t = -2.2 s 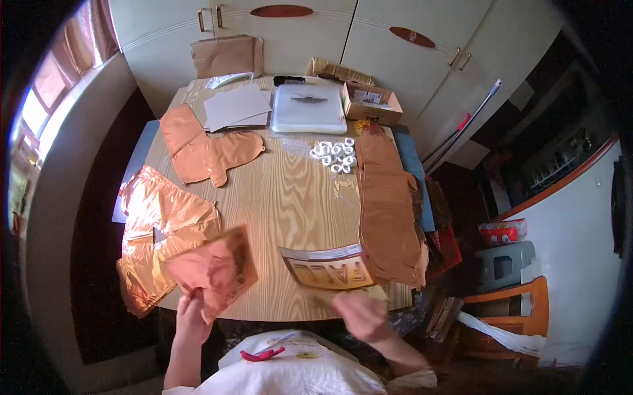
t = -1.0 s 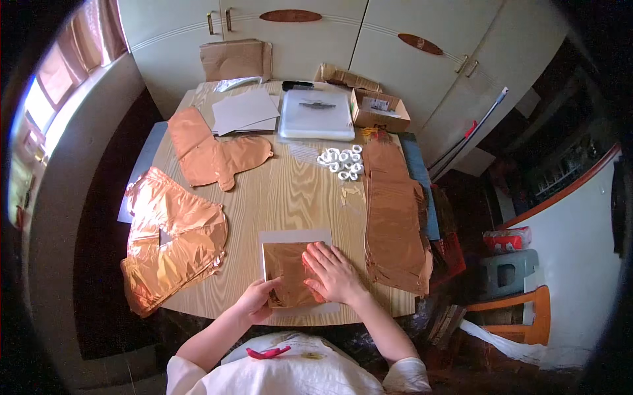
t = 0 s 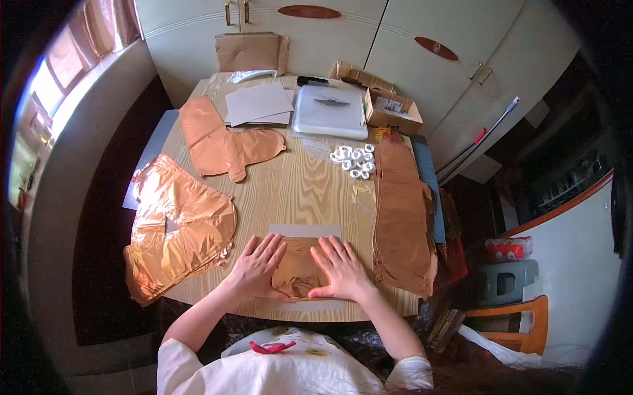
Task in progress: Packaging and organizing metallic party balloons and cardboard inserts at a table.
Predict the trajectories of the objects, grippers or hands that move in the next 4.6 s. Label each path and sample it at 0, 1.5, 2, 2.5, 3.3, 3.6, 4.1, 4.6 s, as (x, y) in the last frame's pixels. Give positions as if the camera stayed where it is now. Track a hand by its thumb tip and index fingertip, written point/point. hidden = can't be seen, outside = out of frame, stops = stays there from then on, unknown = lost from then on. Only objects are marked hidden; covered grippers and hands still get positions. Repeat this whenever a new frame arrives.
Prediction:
folded copper foil balloon: (300, 268) (238, 265) (239, 262) (220, 277) (220, 286) (224, 280) (225, 276) (208, 271)
printed cardboard insert: (304, 265) (241, 260) (242, 257) (222, 272) (218, 283) (223, 277) (226, 273) (209, 268)
clear plastic bag with warning text: (330, 111) (328, 109) (327, 101) (284, 213) (293, 229) (304, 231) (307, 234) (322, 247)
left hand: (287, 297)/(283, 242) (230, 294)/(230, 294) (230, 290)/(230, 294) (218, 306)/(216, 300) (224, 311)/(222, 305) (227, 306)/(226, 301) (229, 305)/(226, 298) (213, 301)/(208, 295)

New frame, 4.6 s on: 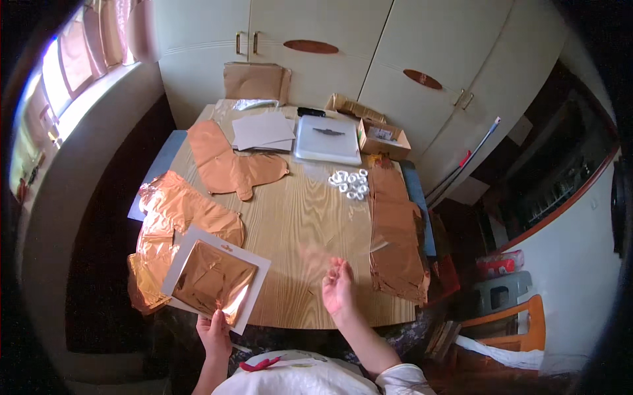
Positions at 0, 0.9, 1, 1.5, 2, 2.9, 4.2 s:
folded copper foil balloon: (215, 281) (216, 281) (217, 283) (211, 283) (214, 281) (242, 268) (260, 292)
printed cardboard insert: (217, 278) (218, 278) (218, 280) (213, 279) (216, 278) (241, 265) (259, 290)
clear plastic bag with warning text: (324, 259) (322, 227) (322, 226) (341, 210) (321, 226) (314, 236) (300, 244)
left hand: (219, 311)/(214, 305) (219, 309)/(215, 307) (219, 309)/(215, 307) (216, 308)/(212, 306) (218, 310)/(213, 305) (243, 295)/(240, 288) (260, 316)/(260, 312)
right hand: (345, 261)/(339, 259) (319, 253)/(318, 246) (317, 252)/(316, 246) (349, 240)/(345, 240) (318, 286)/(309, 279) (299, 257)/(302, 256) (275, 255)/(277, 254)

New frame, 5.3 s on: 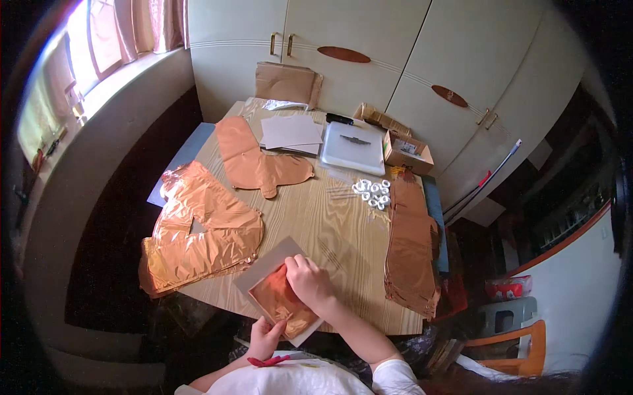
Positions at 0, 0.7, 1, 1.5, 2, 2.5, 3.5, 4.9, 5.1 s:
folded copper foil balloon: (284, 300) (283, 300) (287, 297) (288, 314) (293, 306) (298, 302) (298, 315) (308, 299) (308, 297)
printed cardboard insert: (283, 291) (285, 295) (288, 295) (286, 311) (291, 302) (295, 299) (294, 311) (304, 295) (304, 294)
clear plastic bag with warning text: (322, 263) (316, 267) (309, 272) (300, 290) (301, 290) (299, 290) (295, 303) (304, 295) (304, 295)
left hand: (283, 321)/(283, 313) (282, 324)/(282, 319) (285, 322)/(284, 315) (272, 339)/(275, 341) (278, 337)/(280, 338) (280, 334)/(287, 331) (287, 332)/(287, 321) (291, 331)/(298, 334) (289, 329)/(297, 332)
right hand: (292, 267)/(294, 267) (290, 283)/(293, 283) (285, 289)/(288, 291) (284, 312)/(285, 312) (286, 317)/(286, 313) (289, 334)/(296, 303) (297, 350)/(293, 319) (298, 330)/(303, 308) (297, 328)/(306, 306)

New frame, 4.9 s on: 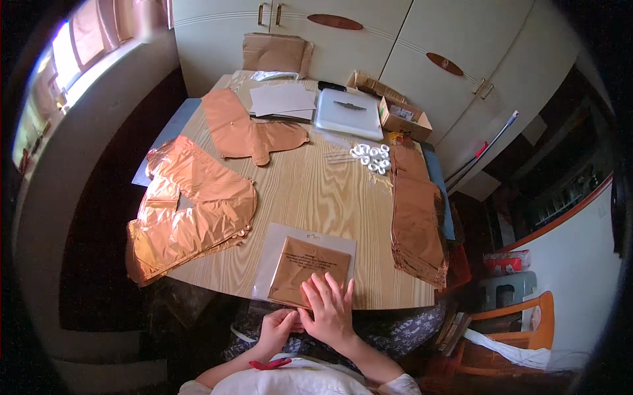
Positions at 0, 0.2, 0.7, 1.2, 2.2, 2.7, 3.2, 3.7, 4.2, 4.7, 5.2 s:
folded copper foil balloon: (310, 274) (310, 272) (305, 265) (317, 252) (321, 238) (313, 245) (312, 247) (299, 247) (301, 252) (306, 251) (306, 248)
printed cardboard insert: (305, 270) (305, 268) (301, 261) (312, 248) (316, 244) (310, 245) (310, 249) (294, 244) (295, 248) (299, 247) (300, 246)
clear plastic bag with warning text: (306, 269) (306, 268) (301, 262) (312, 249) (318, 241) (311, 245) (311, 250) (295, 247) (296, 249) stops
thin clear plastic straw: hidden hidden hidden hidden hidden hidden hidden hidden hidden (333, 158) (361, 241)
left hand: (293, 312)/(301, 314) (292, 310)/(300, 312) (284, 316)/(288, 323) (275, 277)/(282, 264) (280, 249)/(274, 239) (284, 256)/(281, 247) (275, 266)/(273, 252) (269, 282)/(273, 264) (277, 288)/(274, 271) (279, 286)/(275, 274) (288, 287)/(288, 273)
right hand: (301, 309)/(306, 283) (301, 308)/(308, 281) (315, 303)/(316, 290) (333, 283)/(329, 276) (371, 166)/(372, 168) (324, 268)/(327, 267) (315, 308)/(316, 298) (313, 293)/(318, 266) (326, 276)/(324, 259) (337, 167)/(334, 166) (362, 248)/(364, 242)

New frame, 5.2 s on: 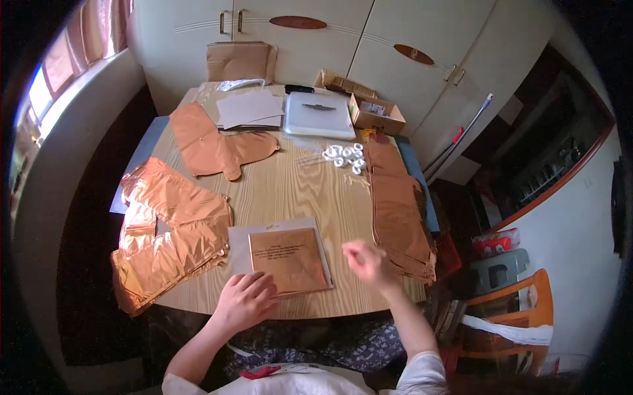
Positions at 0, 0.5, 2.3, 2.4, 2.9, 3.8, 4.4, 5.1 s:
folded copper foil balloon: (287, 261) (287, 261) (289, 259) (289, 260) (291, 259) (291, 257) (292, 256) (300, 267)
printed cardboard insert: (280, 259) (280, 259) (282, 257) (281, 258) (283, 256) (283, 256) (284, 254) (292, 263)
thin clear plastic straw: (342, 247) (331, 301) (326, 264) (325, 262) (327, 261) (329, 262) (331, 261) (336, 278)
left hand: (274, 302)/(272, 288) (297, 292)/(294, 282) (290, 294)/(293, 283) (277, 297)/(279, 285) (258, 295)/(261, 283) (262, 299)/(265, 285) (260, 300)/(269, 283) (261, 301)/(267, 289)
right hand: (344, 253)/(345, 248) (316, 334)/(313, 325) (330, 290)/(329, 281) (330, 289)/(330, 282) (334, 289)/(332, 282) (311, 308)/(313, 303) (262, 312)/(263, 311) (420, 281)/(421, 279)

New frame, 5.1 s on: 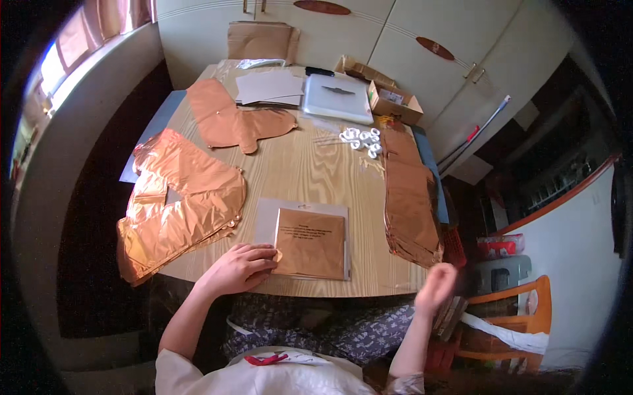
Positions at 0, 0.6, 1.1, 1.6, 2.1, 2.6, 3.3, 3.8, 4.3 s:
folded copper foil balloon: (311, 244) (309, 244) (306, 243) (304, 243) (299, 244) (298, 240) (299, 240) (297, 240) (297, 247)
thin clear plastic straw: (346, 258) (345, 254) (343, 256) (339, 272) (340, 272) (339, 268) (340, 267) (343, 259) (341, 261)
left hand: (268, 276)/(276, 264) (286, 294)/(294, 284) (318, 313)/(322, 284) (318, 319)/(324, 282) (319, 316)/(323, 280) (307, 312)/(307, 275) (300, 310)/(297, 273) (291, 312)/(289, 279) (255, 303)/(262, 274)
right hand: (429, 268)/(430, 266) (342, 282)/(344, 270) (341, 282)/(341, 279) (337, 284)/(336, 280) (338, 283)/(336, 279) (338, 283)/(337, 280) (340, 283)/(338, 280) (338, 285)/(340, 276) (339, 305)/(342, 279)

